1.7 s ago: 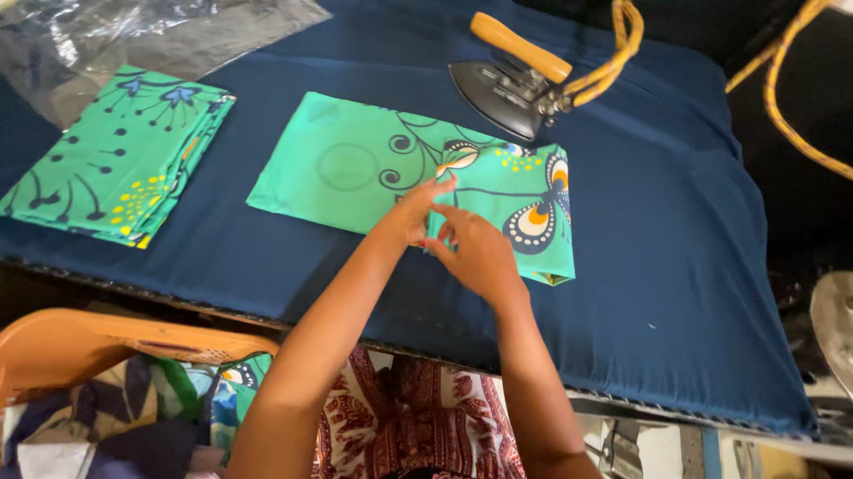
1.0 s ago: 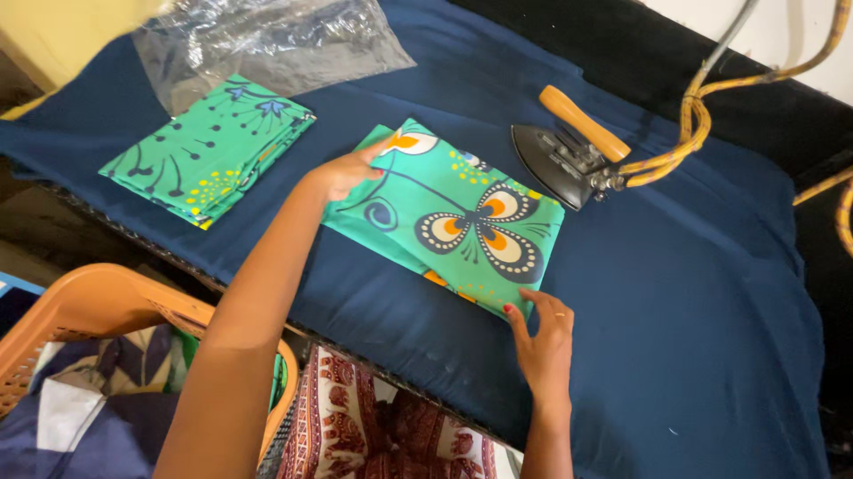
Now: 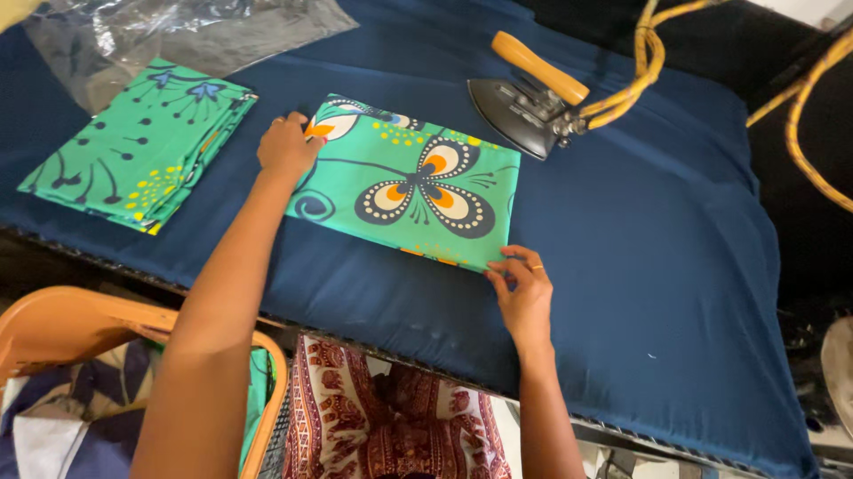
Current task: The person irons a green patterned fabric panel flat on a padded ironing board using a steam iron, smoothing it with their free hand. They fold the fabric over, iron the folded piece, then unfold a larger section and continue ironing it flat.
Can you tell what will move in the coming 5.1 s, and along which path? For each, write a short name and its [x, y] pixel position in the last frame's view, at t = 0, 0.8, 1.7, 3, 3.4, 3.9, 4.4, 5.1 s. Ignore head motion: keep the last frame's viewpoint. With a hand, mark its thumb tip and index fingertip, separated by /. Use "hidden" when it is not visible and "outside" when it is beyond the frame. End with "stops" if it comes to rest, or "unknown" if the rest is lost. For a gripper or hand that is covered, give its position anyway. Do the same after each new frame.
green butterfly-print fabric: [407, 182] [459, 257] [457, 250] [456, 247] [455, 253] [450, 239] stops
black steam iron with wooden handle: [524, 106] [524, 106] [524, 106] [524, 106] [524, 106] [524, 106] [543, 139] [574, 193]
left hand: [333, 138]/[307, 111] [388, 196]/[384, 187] [366, 184]/[364, 176] [439, 267]/[438, 217] [374, 195]/[356, 173] [462, 212]/[453, 155] [489, 231]/[490, 190] [489, 223]/[488, 182]
right hand: [493, 271]/[497, 263] [523, 221]/[521, 200] [549, 204]/[559, 198] [474, 277]/[471, 232] [550, 212]/[549, 182] [546, 153]/[553, 125] unknown

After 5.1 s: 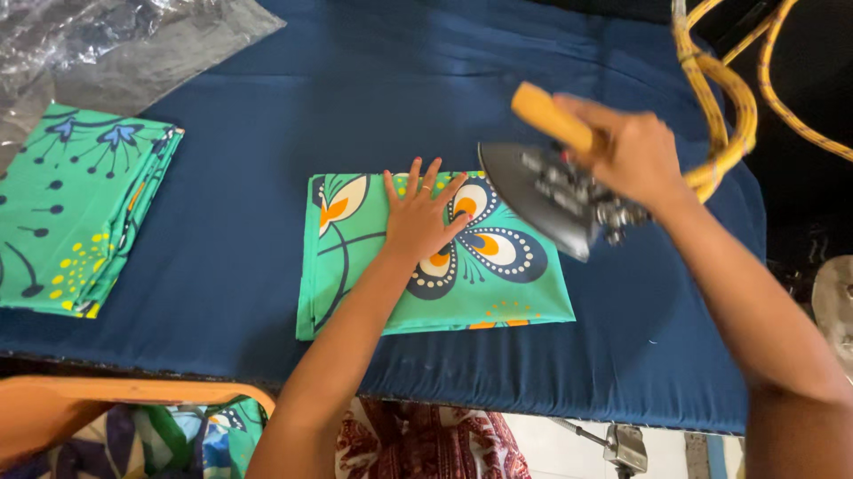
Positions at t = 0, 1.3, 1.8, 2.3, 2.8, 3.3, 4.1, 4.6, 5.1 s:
black steam iron with wooden handle: [553, 184] [497, 263] [404, 207] [380, 246] [464, 291] [501, 191] [561, 257] [560, 214] [547, 248]
left hand: [467, 217]/[460, 173] [321, 201]/[310, 212] [310, 190]/[303, 198] [283, 176]/[285, 157] [340, 216]/[335, 183] [332, 215]/[330, 185] [317, 218]/[326, 190] [313, 215]/[319, 185] [320, 218]/[319, 187]
right hand: [565, 159]/[562, 100] [509, 245]/[498, 208] [400, 183]/[376, 141] [371, 227]/[327, 186] [472, 268]/[450, 229] [511, 167]/[505, 109] [575, 239]/[576, 191] [576, 195]/[570, 149] [567, 219]/[571, 185]

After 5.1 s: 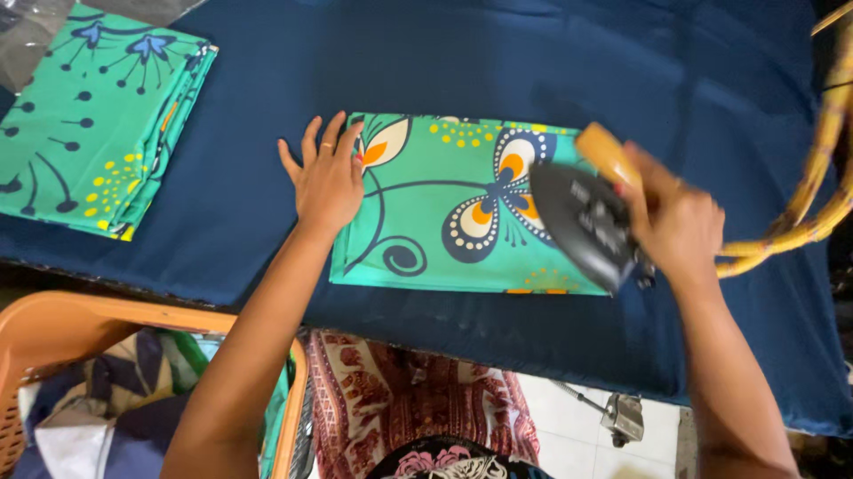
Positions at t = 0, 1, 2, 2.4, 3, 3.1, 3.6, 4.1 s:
black steam iron with wooden handle: [593, 216] [547, 232] [495, 255] [431, 163] [434, 263] [445, 272] [533, 160] [561, 266]
left hand: [355, 160]/[357, 127] [363, 158]/[362, 124] [365, 152]/[361, 115] [333, 127]/[323, 92] [363, 146]/[371, 121] [370, 153]/[382, 133] [365, 154]/[378, 136] [359, 157]/[373, 138]
right hand: [622, 185]/[633, 148] [572, 214]/[580, 173] [518, 234]/[523, 191] [433, 117]/[444, 85] [449, 245]/[424, 206] [467, 260]/[442, 220] [549, 116]/[573, 86] [575, 244]/[577, 203]

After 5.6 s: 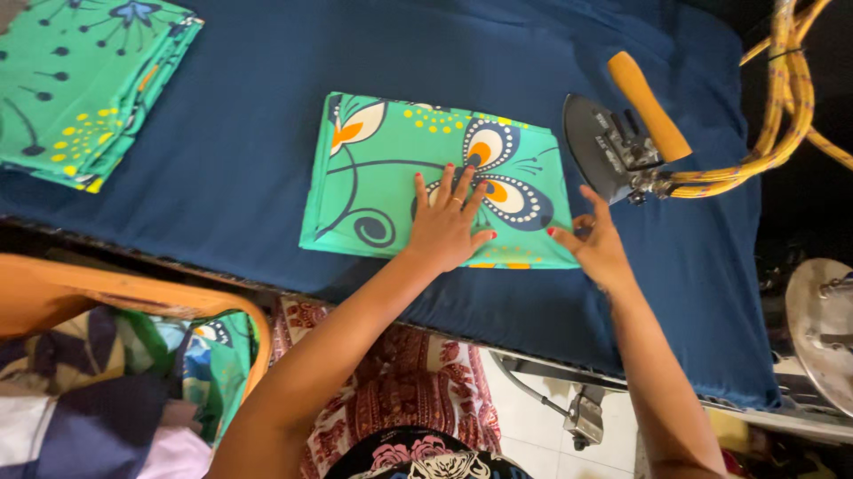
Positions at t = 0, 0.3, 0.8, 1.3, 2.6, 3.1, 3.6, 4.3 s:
green butterfly-print fabric: [440, 184] [436, 180] [398, 167] [376, 167] [465, 160] stops
black steam iron with wooden handle: [616, 144] [616, 144] [616, 144] [616, 144] [616, 144] [608, 146] [582, 163] [499, 134]
left hand: [491, 232]/[480, 182] [479, 183]/[470, 155] [370, 106]/[385, 107] [347, 120]/[337, 81] [532, 110]/[515, 73] [516, 152]/[494, 93] [421, 154]/[419, 115] [405, 157]/[414, 120]
right hand: [552, 233]/[583, 189] [535, 200]/[562, 147] [352, 223]/[336, 173] [349, 272]/[340, 214] [478, 269]/[496, 227] [623, 121]/[653, 106] [613, 144]/[626, 96] [520, 105]/[534, 55]

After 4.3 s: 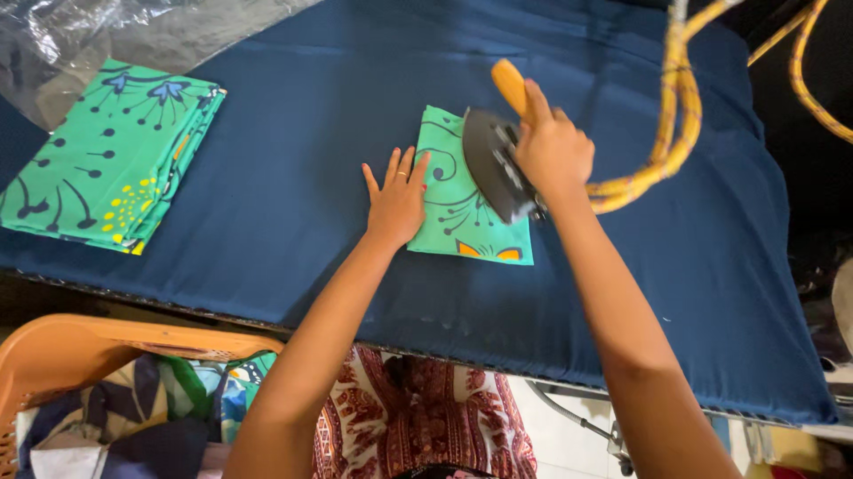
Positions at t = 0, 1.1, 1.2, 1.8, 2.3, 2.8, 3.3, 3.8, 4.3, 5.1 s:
black steam iron with wooden handle: [507, 160] [454, 144] [452, 142] [493, 258] [497, 171] [508, 176] [524, 237] [537, 154] [508, 231] [465, 199]
left hand: [418, 189]/[424, 154] [384, 155]/[392, 134] [382, 151]/[390, 131] [405, 162]/[405, 140] [414, 193]/[419, 161] [428, 194]/[426, 161] [427, 194]/[427, 163] [427, 192]/[428, 161] [427, 191]/[421, 155] [367, 159]/[369, 140]
right hand: [525, 130]/[533, 82] [457, 94]/[475, 57] [446, 90]/[464, 54] [503, 244]/[493, 200] [506, 144]/[509, 104] [512, 144]/[517, 99] [542, 224]/[542, 185] [552, 118]/[570, 69] [533, 218]/[533, 174] [456, 175]/[459, 136]

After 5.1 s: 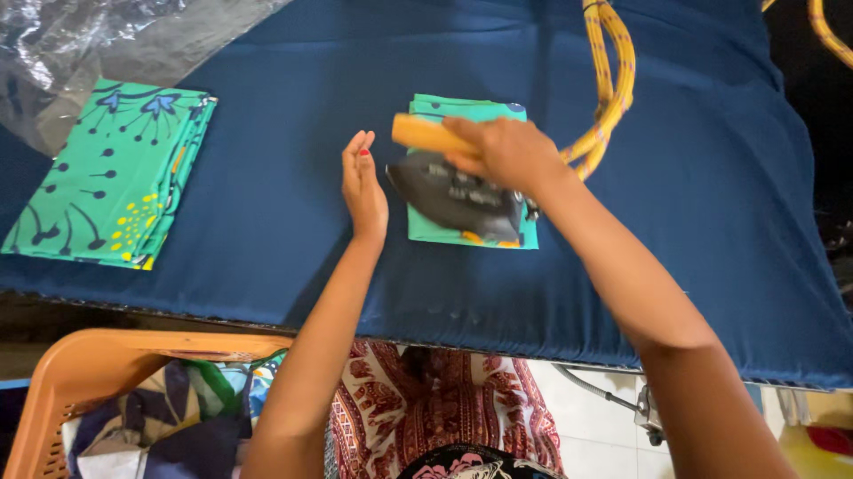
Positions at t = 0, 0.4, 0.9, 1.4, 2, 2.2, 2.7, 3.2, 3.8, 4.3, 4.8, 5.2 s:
green butterfly-print fabric: [471, 173] [471, 173] [471, 173] [471, 173] [489, 136] [472, 79] [449, 169] stops
black steam iron with wooden handle: [458, 184] [501, 232] [554, 126] [593, 97] [593, 97] [593, 97] [593, 97] [583, 115] [499, 215] [439, 152] [404, 200] [371, 138]
left hand: [363, 150]/[363, 130] [409, 175]/[404, 137] [406, 183]/[402, 140] [415, 171]/[403, 133] [378, 94]/[436, 117] [324, 29]/[427, 41] [397, 163]/[358, 121] [379, 142]/[369, 134] [375, 133]/[364, 146] [368, 128]/[362, 141] [335, 119]/[336, 119] [299, 115]/[306, 104]
right hand: [454, 158]/[453, 117] [504, 216]/[511, 176] [559, 87]/[590, 57] [517, 150]/[545, 131] [517, 114]/[512, 96] [508, 143]/[481, 127] [551, 88]/[563, 61] [589, 51]/[598, 70] [513, 181]/[527, 162] [444, 101]/[466, 92] [436, 153]/[461, 142] [358, 71]/[385, 59]

